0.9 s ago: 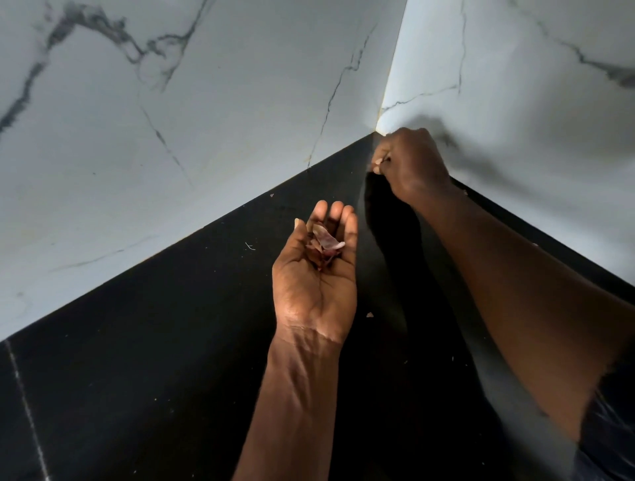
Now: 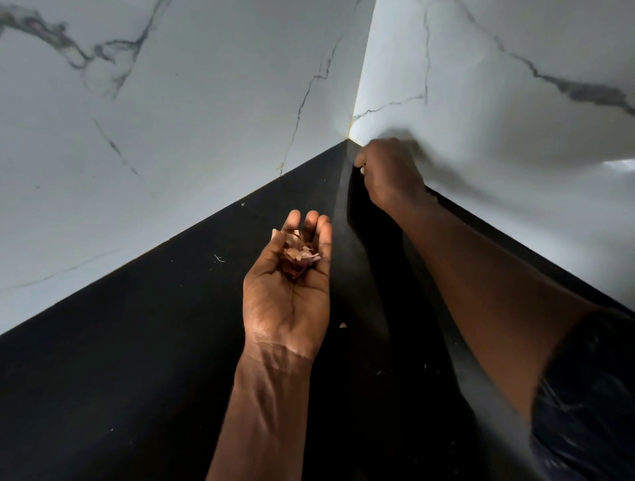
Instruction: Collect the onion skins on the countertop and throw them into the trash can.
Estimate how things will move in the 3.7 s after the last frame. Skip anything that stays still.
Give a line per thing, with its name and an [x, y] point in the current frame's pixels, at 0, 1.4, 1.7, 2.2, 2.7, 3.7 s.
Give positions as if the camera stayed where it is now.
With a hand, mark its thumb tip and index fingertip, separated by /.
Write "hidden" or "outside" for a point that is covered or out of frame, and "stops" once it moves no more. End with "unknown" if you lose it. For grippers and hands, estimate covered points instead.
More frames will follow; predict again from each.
bunch of reddish onion skins: [299, 254] [311, 254] [326, 253] [327, 255] [348, 261] hidden
left hand: [287, 232]/[307, 218] [301, 230]/[326, 222] [316, 242]/[338, 228] [323, 239]/[340, 218] [345, 246]/[363, 230] unknown
right hand: [379, 168]/[366, 170] [375, 218]/[361, 217] [359, 240]/[351, 255] [512, 252]/[488, 244] [413, 255]/[405, 254] unknown

